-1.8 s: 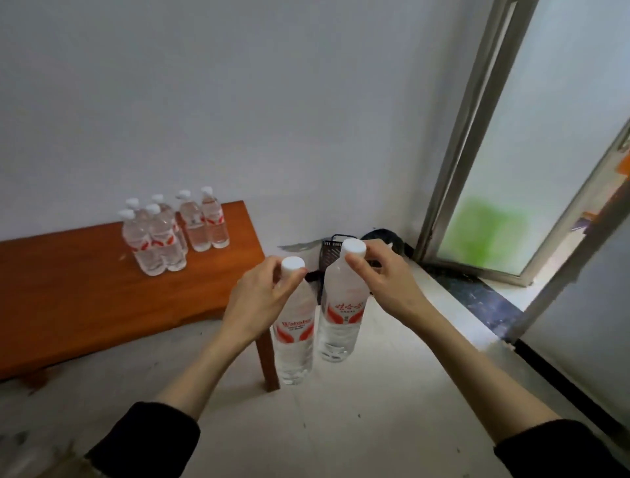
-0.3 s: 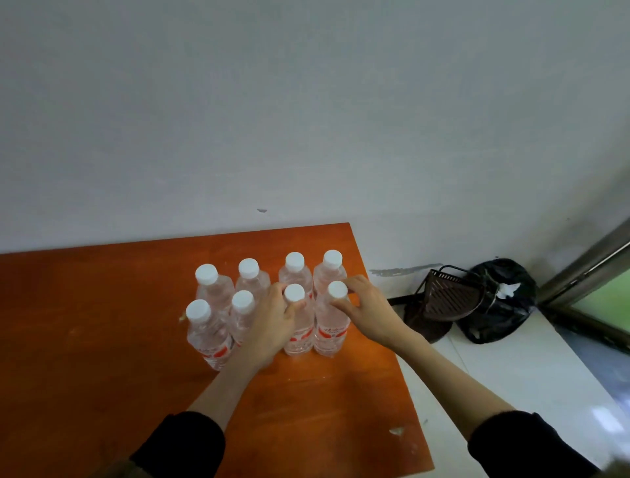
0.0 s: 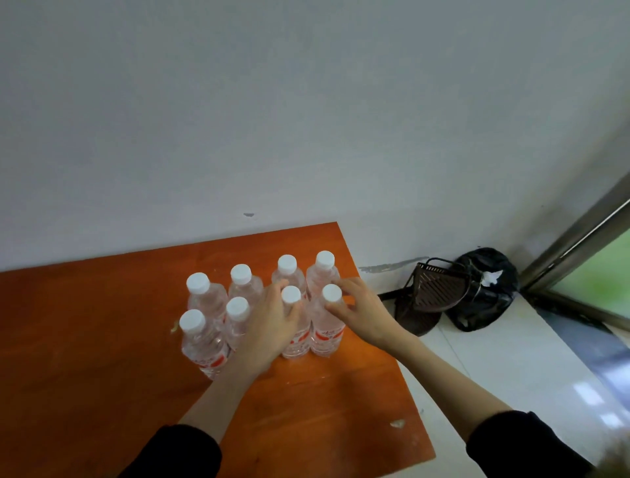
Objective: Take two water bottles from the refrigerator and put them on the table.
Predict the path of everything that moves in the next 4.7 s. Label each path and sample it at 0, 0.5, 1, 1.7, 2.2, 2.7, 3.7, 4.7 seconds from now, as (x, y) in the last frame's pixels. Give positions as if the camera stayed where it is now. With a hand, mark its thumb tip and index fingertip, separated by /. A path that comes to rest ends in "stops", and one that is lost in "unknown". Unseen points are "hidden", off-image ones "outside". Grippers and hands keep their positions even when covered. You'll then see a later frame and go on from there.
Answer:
left hand: (302, 293)/(293, 275) (537, 303)/(536, 223) unknown
right hand: (322, 300)/(324, 281) (570, 327)/outside unknown

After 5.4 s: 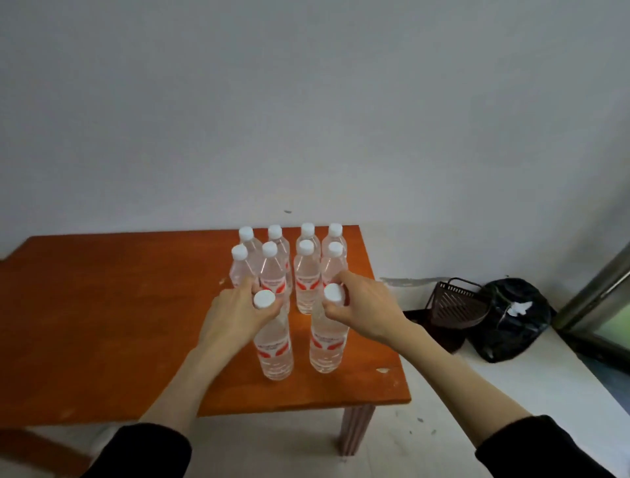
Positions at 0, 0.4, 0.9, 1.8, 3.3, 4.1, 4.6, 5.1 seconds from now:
clear water bottle with red label: (272, 337) (232, 306) (236, 297) hidden hidden hidden hidden hidden
clear water bottle with red label: (329, 330) (265, 300) (264, 298) hidden hidden hidden hidden hidden
left hand: (284, 293)/(265, 294) (239, 283)/(222, 279) (244, 272)/(232, 267) outside unknown
right hand: (320, 300)/(331, 287) (258, 282)/(268, 269) (255, 276)/(263, 263) outside unknown

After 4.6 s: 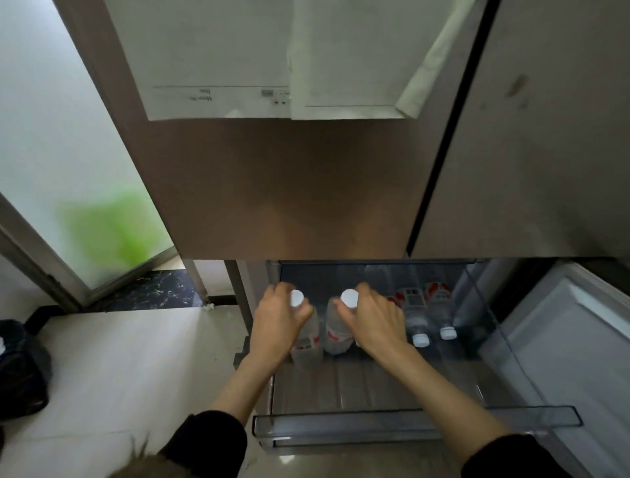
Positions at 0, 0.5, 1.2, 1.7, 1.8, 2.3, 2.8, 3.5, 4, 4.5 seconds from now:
clear water bottle with red label: (304, 330) (298, 329) outside hidden hidden hidden hidden hidden hidden hidden
clear water bottle with red label: (341, 323) (350, 328) outside hidden hidden hidden hidden hidden hidden hidden
left hand: (306, 299)/(294, 289) (311, 293)/(297, 278) outside unknown
right hand: (336, 295)/(359, 291) (339, 292)/(354, 285) outside unknown

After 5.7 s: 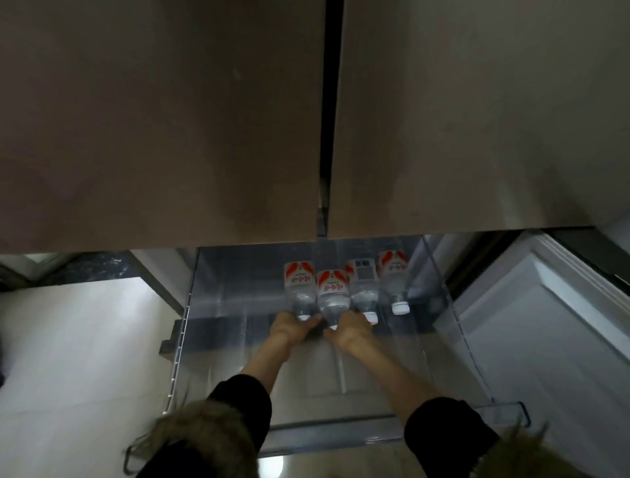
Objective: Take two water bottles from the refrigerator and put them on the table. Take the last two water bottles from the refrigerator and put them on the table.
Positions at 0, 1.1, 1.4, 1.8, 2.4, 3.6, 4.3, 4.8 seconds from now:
clear water bottle with red label: (300, 286) (89, 450) hidden hidden hidden hidden hidden hidden
clear water bottle with red label: (334, 294) (189, 427) hidden hidden hidden hidden hidden hidden
left hand: (323, 317)/(311, 325) outside unknown
right hand: (326, 329)/(339, 322) (186, 364)/(210, 330) unknown

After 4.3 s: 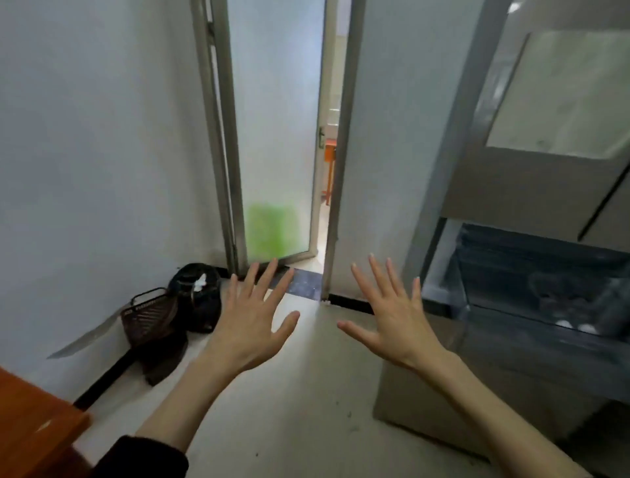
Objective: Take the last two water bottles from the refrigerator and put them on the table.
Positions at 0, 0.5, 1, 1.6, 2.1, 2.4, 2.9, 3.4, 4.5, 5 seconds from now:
clear water bottle with red label: (553, 301) (553, 301) (553, 301) (567, 312) (562, 300) (571, 285) (553, 255) (364, 298) outside outside
clear water bottle with red label: (581, 305) (581, 305) (581, 305) (595, 311) (598, 313) (621, 292) (619, 261) (398, 275) outside outside
left hand: (296, 309)/(290, 261) (545, 301)/(531, 266) (585, 309)/(577, 288) (591, 334)/(569, 335) (563, 315)/(554, 311) (567, 273)/(553, 275) (543, 226)/(531, 232) (338, 261)/(332, 272) outside outside
right hand: (337, 321)/(355, 258) (574, 317)/(598, 284) (615, 308)/(624, 295) (594, 328)/(594, 333) (596, 330)/(614, 332) (624, 296)/outside (605, 230)/(613, 226) (375, 236)/(388, 233) outside outside

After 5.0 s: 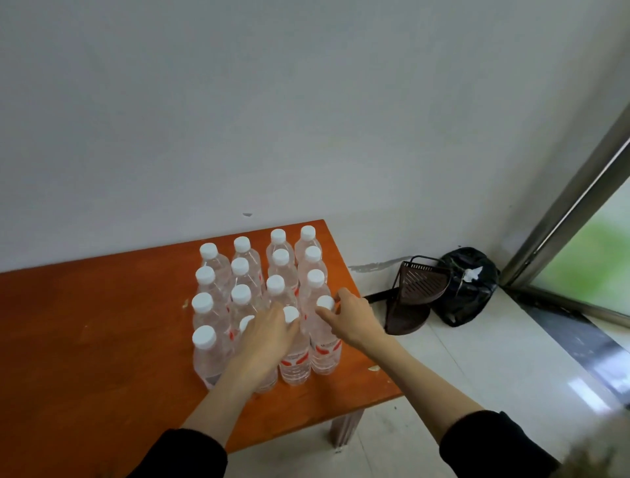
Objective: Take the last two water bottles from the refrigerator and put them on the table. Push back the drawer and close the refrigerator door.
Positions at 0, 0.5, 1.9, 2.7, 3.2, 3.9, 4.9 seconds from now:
clear water bottle with red label: (294, 348) (309, 367) hidden hidden hidden hidden hidden
clear water bottle with red label: (326, 338) (348, 353) hidden hidden hidden hidden hidden
left hand: (299, 308)/(296, 313) (498, 352)/(498, 289) unknown
right hand: (313, 304)/(328, 302) (519, 373)/(559, 314) unknown

